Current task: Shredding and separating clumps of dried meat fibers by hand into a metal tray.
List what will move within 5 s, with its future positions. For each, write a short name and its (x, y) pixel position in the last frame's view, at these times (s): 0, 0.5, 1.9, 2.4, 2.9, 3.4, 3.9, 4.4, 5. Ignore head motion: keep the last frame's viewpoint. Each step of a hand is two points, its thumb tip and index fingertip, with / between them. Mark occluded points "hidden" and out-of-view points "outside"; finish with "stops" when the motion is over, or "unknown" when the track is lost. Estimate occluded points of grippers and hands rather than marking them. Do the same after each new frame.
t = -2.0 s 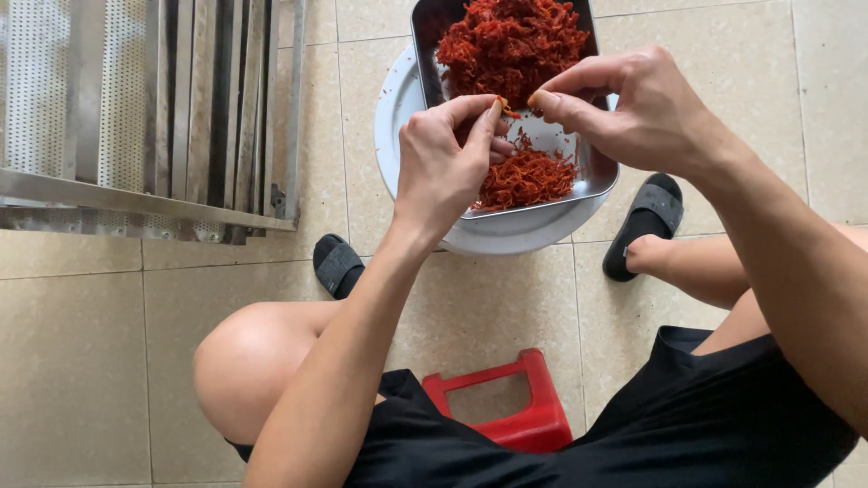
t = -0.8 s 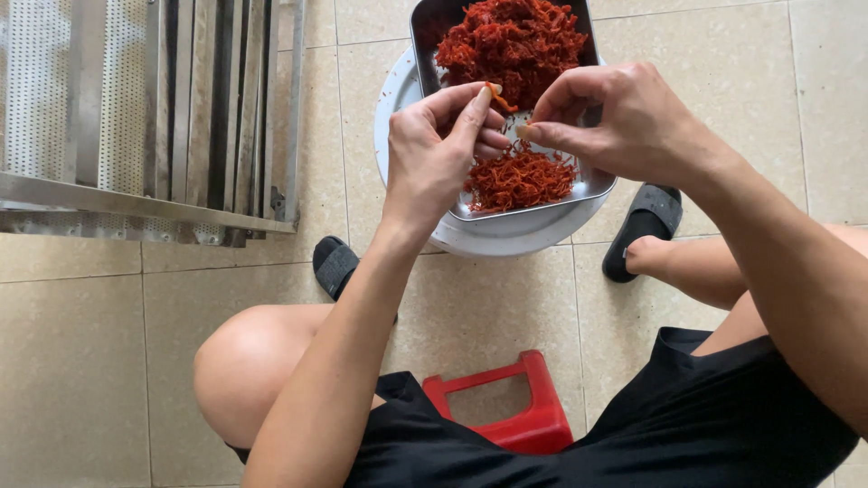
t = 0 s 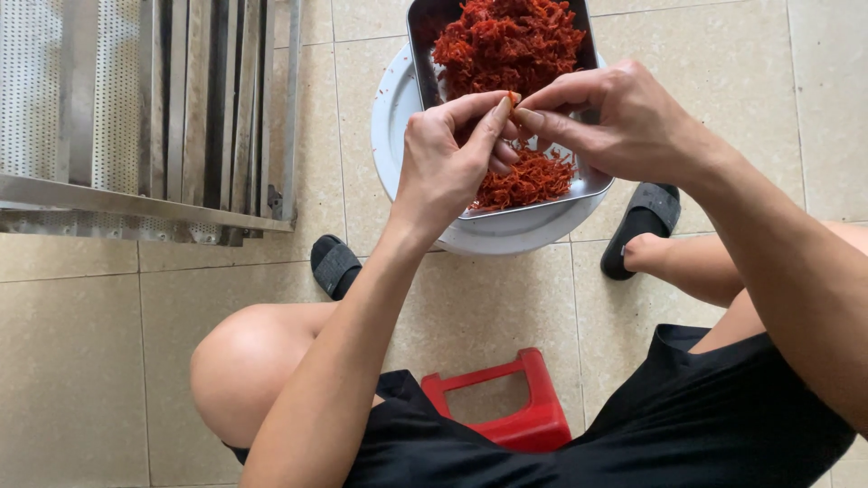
small clump of red dried meat fibers: (515, 106) (517, 112) (520, 146) (489, 119) (483, 91) (501, 88) (523, 81) (528, 96) (526, 98)
left hand: (511, 113)/(516, 98) (513, 133)/(515, 109) (510, 153)/(502, 158) (473, 95)/(496, 56) (472, 96)/(482, 24) (481, 78)/(490, 25) (496, 75)/(504, 62) (506, 91)/(524, 91) (499, 90)/(519, 94)
right hand: (528, 131)/(522, 120) (535, 128)/(523, 120) (541, 151)/(553, 142) (820, 101)/(724, 106) (856, 384)/(854, 407) (523, 127)/(515, 73) (548, 80)/(540, 88) (543, 83)/(535, 92) (545, 96)/(540, 100)

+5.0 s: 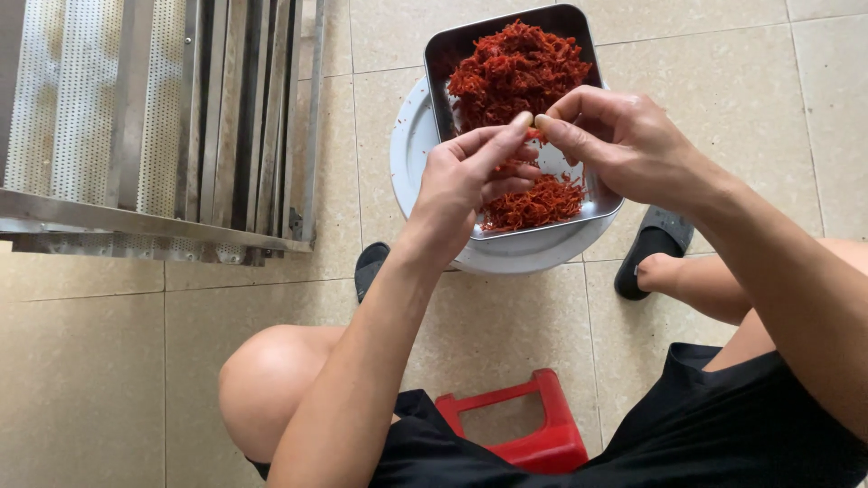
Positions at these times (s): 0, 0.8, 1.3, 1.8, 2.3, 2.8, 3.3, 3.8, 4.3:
small clump of red dried meat fibers: (533, 136) (528, 140) (506, 132) (531, 142) (507, 141) (520, 158) (521, 171) (501, 175) (531, 140)
left hand: (508, 129)/(526, 132) (515, 130)/(525, 146) (490, 119)/(503, 142) (517, 130)/(525, 157) (495, 126)/(504, 159) (515, 135)/(520, 170) (515, 167)/(503, 197) (477, 122)/(516, 121) (521, 152)/(533, 142)
right hand: (550, 134)/(545, 137) (547, 138)/(547, 145) (549, 153)/(550, 154) (543, 140)/(541, 154) (550, 148)/(550, 154) (533, 159)/(534, 156) (542, 177)/(546, 164) (525, 188)/(518, 166) (545, 127)/(540, 133)

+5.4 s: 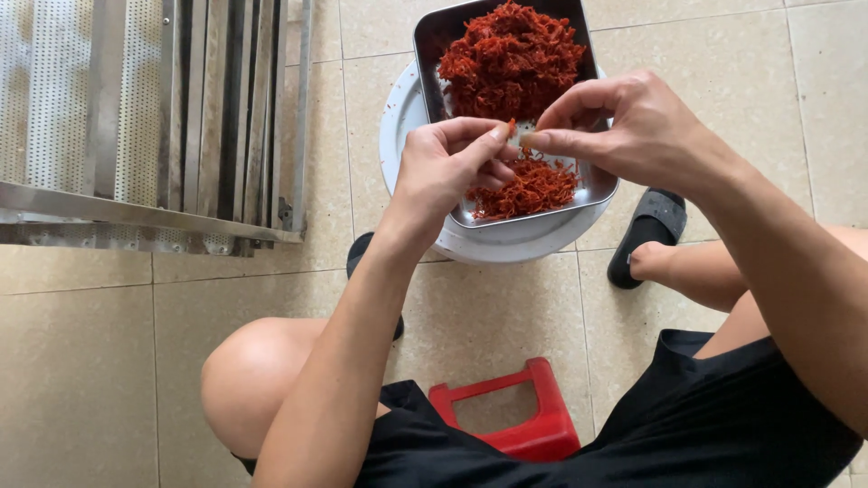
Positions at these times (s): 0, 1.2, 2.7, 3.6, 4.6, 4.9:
small clump of red dried meat fibers: (510, 130) (521, 144) (526, 141) (525, 139) (519, 127) (512, 129)
left hand: (504, 132)/(511, 133) (513, 155)/(506, 87) (520, 161)/(522, 141) (469, 129)/(522, 138) (514, 143)/(520, 145) (494, 139)/(502, 140)
right hand: (538, 143)/(544, 138) (525, 146)/(527, 129) (539, 124)/(544, 132) (540, 124)/(546, 128) (535, 144)/(530, 131) (555, 118)/(549, 106)

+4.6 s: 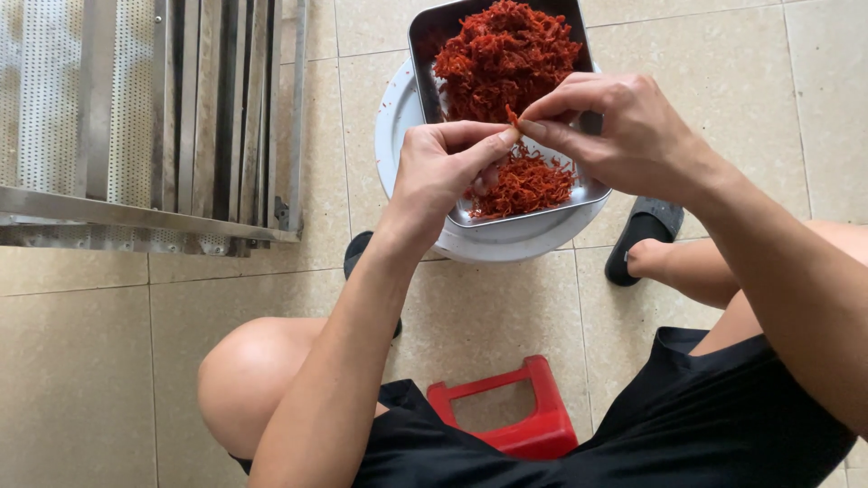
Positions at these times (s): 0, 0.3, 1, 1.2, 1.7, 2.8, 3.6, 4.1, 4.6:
small clump of red dried meat fibers: (514, 122) (507, 124) (521, 168) (491, 157) (510, 154) (498, 136) (497, 153) (512, 140) (515, 135)
left hand: (509, 138)/(515, 140) (489, 135)/(497, 136) (508, 171)/(499, 172) (494, 133)/(504, 156) (498, 138)/(522, 121) (478, 138)/(492, 135) (481, 151)/(501, 136) (509, 155)/(498, 97) (514, 156)/(492, 90)
right hand: (530, 139)/(525, 125) (550, 113)/(545, 100) (547, 175)/(549, 157) (533, 155)/(544, 150) (523, 151)/(515, 138) (550, 117)/(545, 107) (549, 164)/(528, 150) (533, 145)/(534, 132) (531, 150)/(526, 135)

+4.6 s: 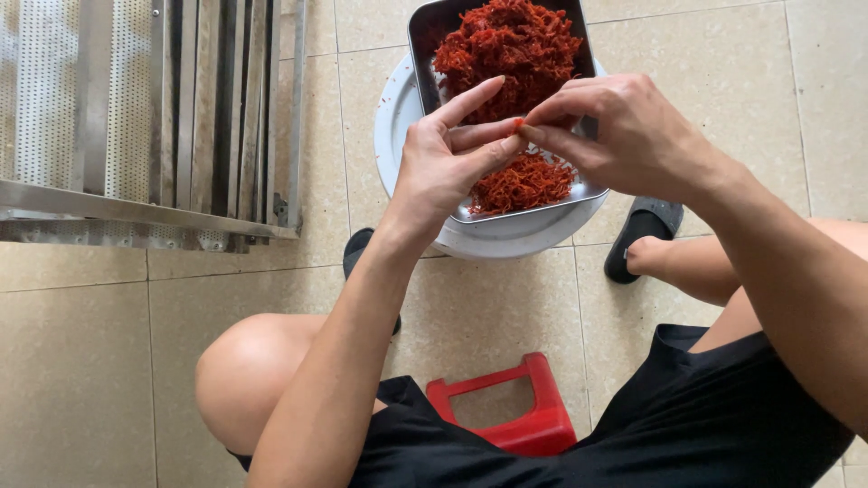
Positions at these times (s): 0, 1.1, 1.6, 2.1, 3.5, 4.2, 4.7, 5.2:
small clump of red dried meat fibers: (518, 126) (502, 126) (516, 123) (521, 127) (503, 123) (504, 132) (505, 161) hidden
left hand: (518, 148)/(496, 80) (497, 133)/(493, 90) (510, 137)/(506, 83) (515, 140)/(520, 124) (498, 125)/(503, 120) (486, 134)/(495, 135) (484, 165)/(485, 173) (489, 179)/(500, 168)
right hand: (534, 142)/(530, 126) (540, 129)/(546, 123) (536, 143)/(527, 125) (536, 140)/(532, 126) (533, 155)/(534, 138) (538, 140)/(531, 127) (530, 162)/(536, 159) (521, 128)/(520, 121)

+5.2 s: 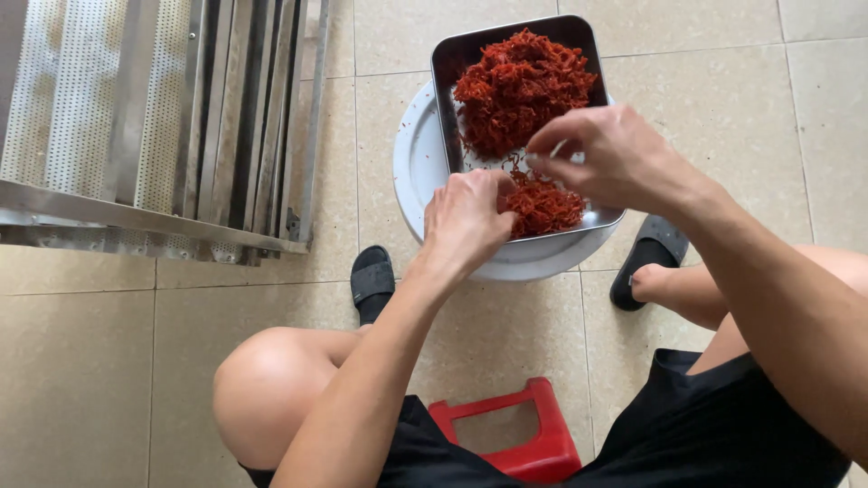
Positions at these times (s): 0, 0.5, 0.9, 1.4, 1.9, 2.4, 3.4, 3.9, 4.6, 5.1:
clump of red dried meat fibers: hidden (517, 76) (512, 155) (535, 172) (533, 159) (544, 148) (535, 197) (523, 188) (499, 193) (510, 193)
left hand: (502, 212)/(512, 202) (511, 179)/(507, 158) (493, 126)/(536, 141) (527, 147)/(550, 169) (509, 138)/(529, 145) (527, 143)/(535, 139) (543, 171)/(554, 176) (541, 172)/(549, 174) (529, 184)/(528, 197) (511, 157)/(533, 157)
right hand: (535, 167)/(534, 160) (515, 83)/(504, 65) (530, 165)/(522, 133) (549, 182)/(549, 164) (564, 148)/(565, 147) (562, 137)/(561, 145) (566, 158)/(558, 147) (565, 175)/(558, 164) (565, 186)/(559, 174) (554, 179)/(546, 166)

